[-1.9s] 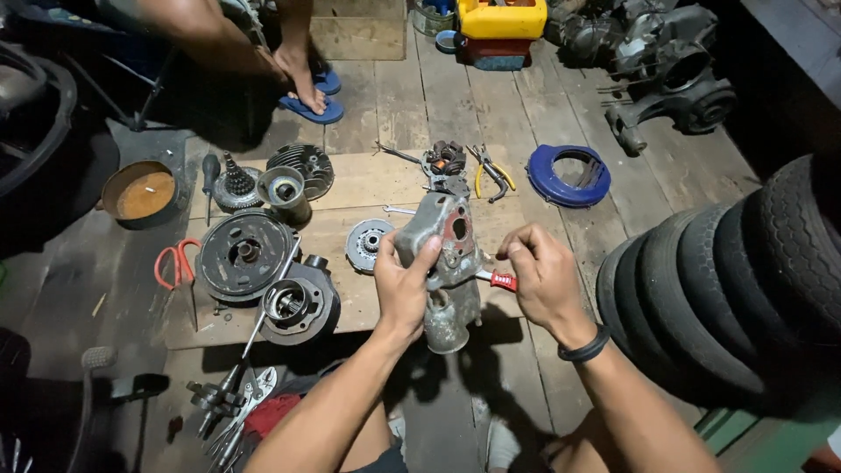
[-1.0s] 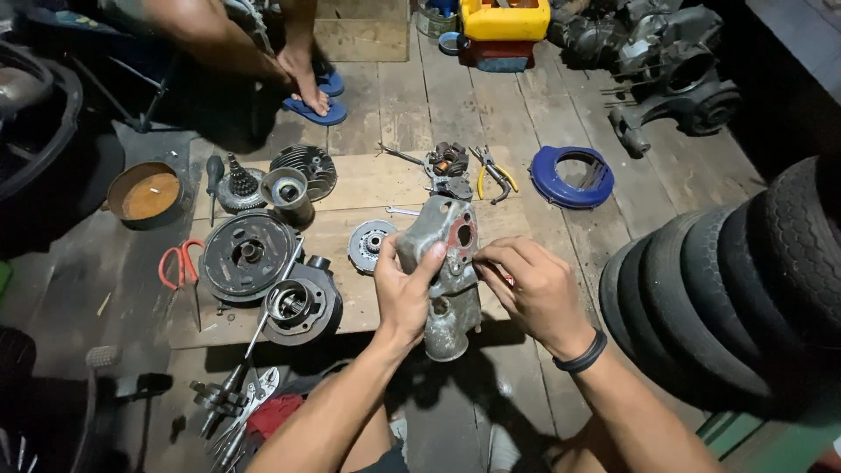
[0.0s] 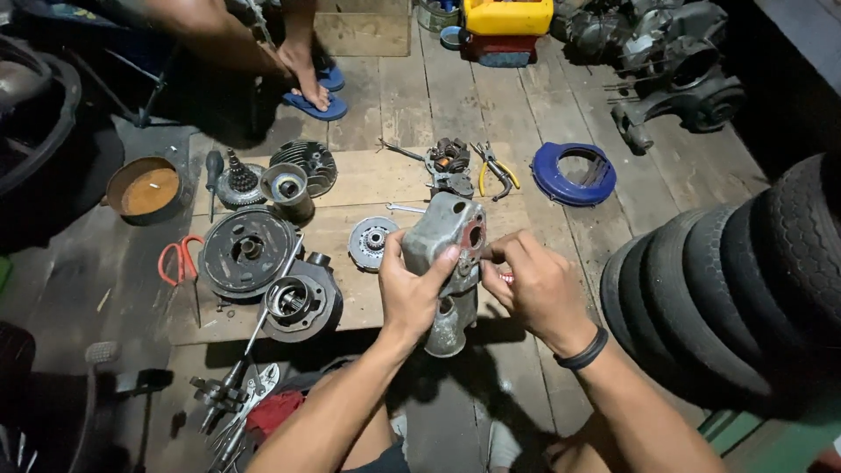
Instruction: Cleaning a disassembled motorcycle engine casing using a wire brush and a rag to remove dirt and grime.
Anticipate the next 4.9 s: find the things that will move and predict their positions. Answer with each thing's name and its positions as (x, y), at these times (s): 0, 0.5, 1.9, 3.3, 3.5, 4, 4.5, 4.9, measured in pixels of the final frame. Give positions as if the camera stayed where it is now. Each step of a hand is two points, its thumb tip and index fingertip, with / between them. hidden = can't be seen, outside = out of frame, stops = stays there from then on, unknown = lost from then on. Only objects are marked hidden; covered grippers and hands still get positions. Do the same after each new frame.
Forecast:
grey metal engine casing: (448, 269) (447, 268) (438, 268) (435, 269) (402, 254) (360, 252) (329, 264) (317, 270)
left hand: (462, 251)/(426, 234) (450, 240)/(420, 230) (416, 228)/(404, 230) (408, 224)/(401, 232) (383, 215)/(369, 220) (339, 218)/(322, 223) (312, 232)/(292, 235) (301, 239)/(277, 241)
right hand: (486, 254)/(492, 257) (492, 258)/(495, 260) (471, 282)/(464, 266) (480, 286)/(466, 265) (499, 260)/(502, 252) (436, 305)/(446, 288) (427, 284)/(437, 279) (428, 309)/(433, 295)

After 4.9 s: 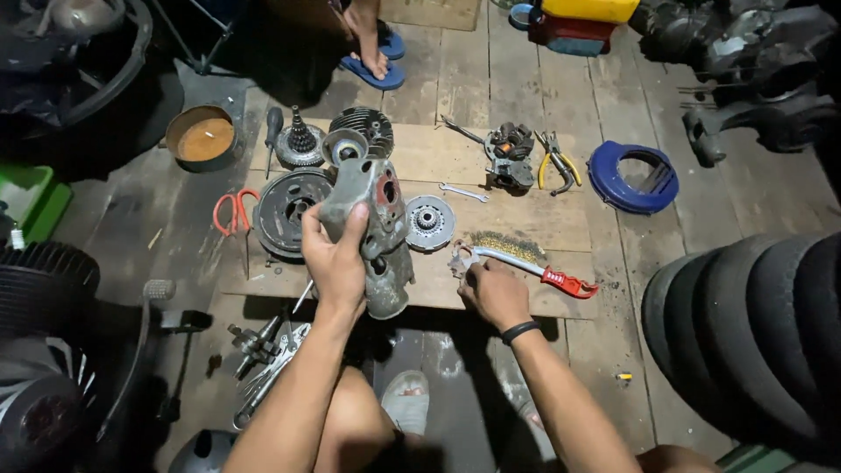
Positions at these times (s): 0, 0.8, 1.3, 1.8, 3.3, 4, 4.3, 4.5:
grey metal engine casing: (377, 236) (390, 239) (391, 239) (377, 242) (506, 253) (494, 238) (482, 256) (496, 248)
red-handled wire brush: (531, 267) (531, 267) (531, 267) (531, 267) (531, 267) (535, 262) (528, 264) (579, 253)
small dirty rag: (461, 261) (461, 260) (453, 262) (450, 261) (638, 271) hidden hidden hidden
left hand: (367, 203)/(341, 202) (389, 209)/(359, 203) (393, 213)/(362, 205) (379, 215)/(348, 210) (516, 281)/(484, 241) (510, 257)/(477, 229) (461, 213)/(465, 222) (479, 199)/(480, 211)
right hand: (467, 289)/(473, 276) (461, 273)/(477, 256) (452, 275)/(460, 261) (447, 268)/(452, 264) (640, 282)/(647, 275) (551, 282)/(559, 260) (545, 285)/(551, 273) (600, 277)/(594, 275)

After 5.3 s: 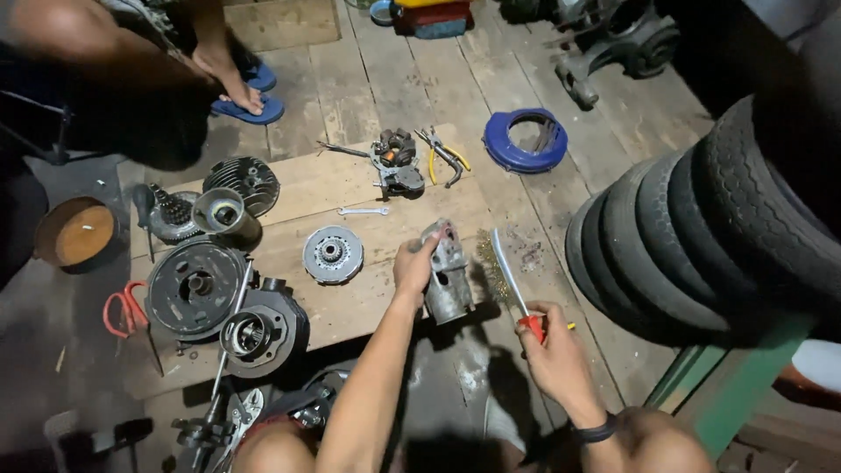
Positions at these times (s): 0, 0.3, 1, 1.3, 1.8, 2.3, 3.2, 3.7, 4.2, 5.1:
grey metal engine casing: (445, 272) (434, 277) (437, 269) (433, 270) (432, 269) (433, 269) (432, 266) (430, 266) (426, 269) (422, 266)
red-handled wire brush: (514, 292) (521, 291) (465, 264) (456, 237) (451, 233) (455, 232) (455, 225) (447, 224) (441, 226) (433, 227)
left hand: (434, 236)/(424, 246) (431, 247)/(409, 232) (442, 296)/(407, 259) (439, 295)/(408, 258) (433, 293)/(407, 255) (434, 295)/(407, 256) (433, 297)/(406, 256) (432, 295)/(407, 255) (430, 294)/(403, 256) (432, 300)/(400, 258)
right hand: (526, 331)/(531, 309) (527, 338)/(532, 310) (478, 306)/(472, 273) (467, 276)/(461, 246) (460, 272)/(455, 244) (464, 271)/(459, 243) (464, 261)/(464, 234) (455, 260)/(450, 231) (452, 265)/(444, 234) (442, 266)/(439, 236)

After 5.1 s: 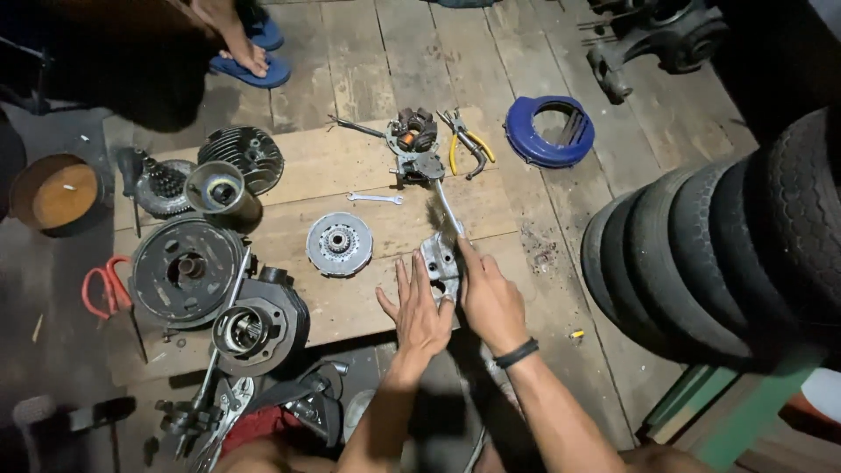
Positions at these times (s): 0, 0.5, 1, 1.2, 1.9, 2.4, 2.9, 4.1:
red-handled wire brush: (453, 225) (452, 223) (446, 227) (467, 264) (494, 254) (461, 247) (463, 203) (477, 195)
small grey carburetor: (420, 167) (420, 167) (420, 167) (420, 167) (418, 173) (331, 184) (326, 190) (326, 190)
stator plate with copper coils and wires: (414, 131) (414, 131) (414, 131) (414, 131) (414, 131) (414, 131) (411, 131) (349, 156)
left hand: (448, 304)/(417, 257) (450, 302)/(418, 255) (449, 300)/(420, 254) (443, 282)/(417, 251) (393, 181)/(399, 159) (307, 192)/(308, 186) (366, 152)/(370, 143) (311, 146)/(308, 150)
right hand: (466, 274)/(464, 240) (468, 276)/(468, 238) (469, 280)/(459, 241) (487, 320)/(482, 281) (504, 306)/(508, 268) (474, 299)/(474, 262) (487, 231)/(482, 217) (496, 229)/(492, 209)

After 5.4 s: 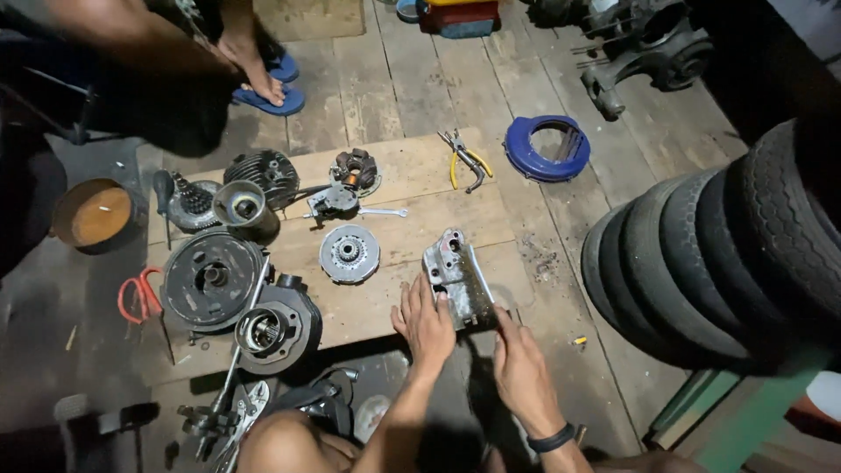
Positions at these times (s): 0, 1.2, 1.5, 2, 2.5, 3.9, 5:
red-handled wire brush: (482, 289) (475, 267) (466, 222) (462, 211) (461, 211) (470, 250) (462, 241)
right hand: (500, 344)/(498, 308) (495, 316)/(489, 291) (480, 267)/(474, 239) (476, 257)/(471, 231) (475, 253)/(472, 229) (483, 303)/(479, 266) (483, 293)/(472, 259)

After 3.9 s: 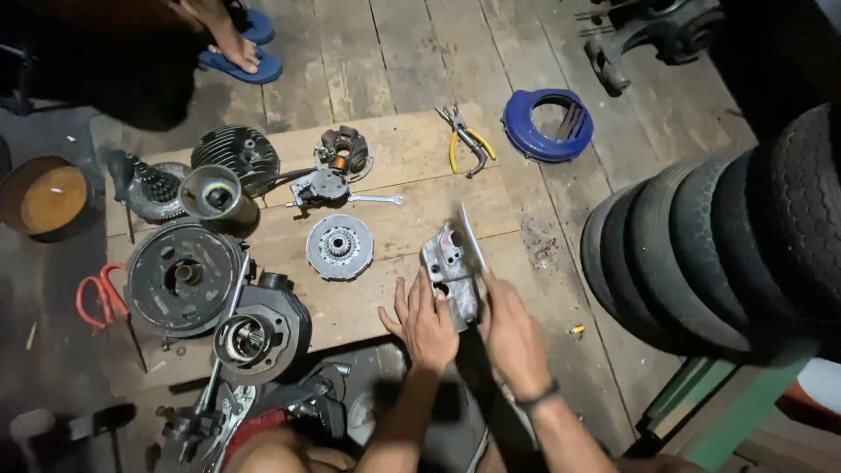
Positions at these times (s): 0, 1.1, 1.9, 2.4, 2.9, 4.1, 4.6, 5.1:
red-handled wire brush: (474, 250) (466, 239) (457, 219) (457, 203) (450, 192) (444, 203) (446, 203) (446, 210)
right hand: (488, 308)/(484, 268) (488, 296)/(477, 259) (473, 278)/(472, 239) (476, 263)/(470, 227) (470, 248)/(460, 211) (458, 259)/(458, 221) (460, 258)/(462, 223) (462, 264)/(461, 227)

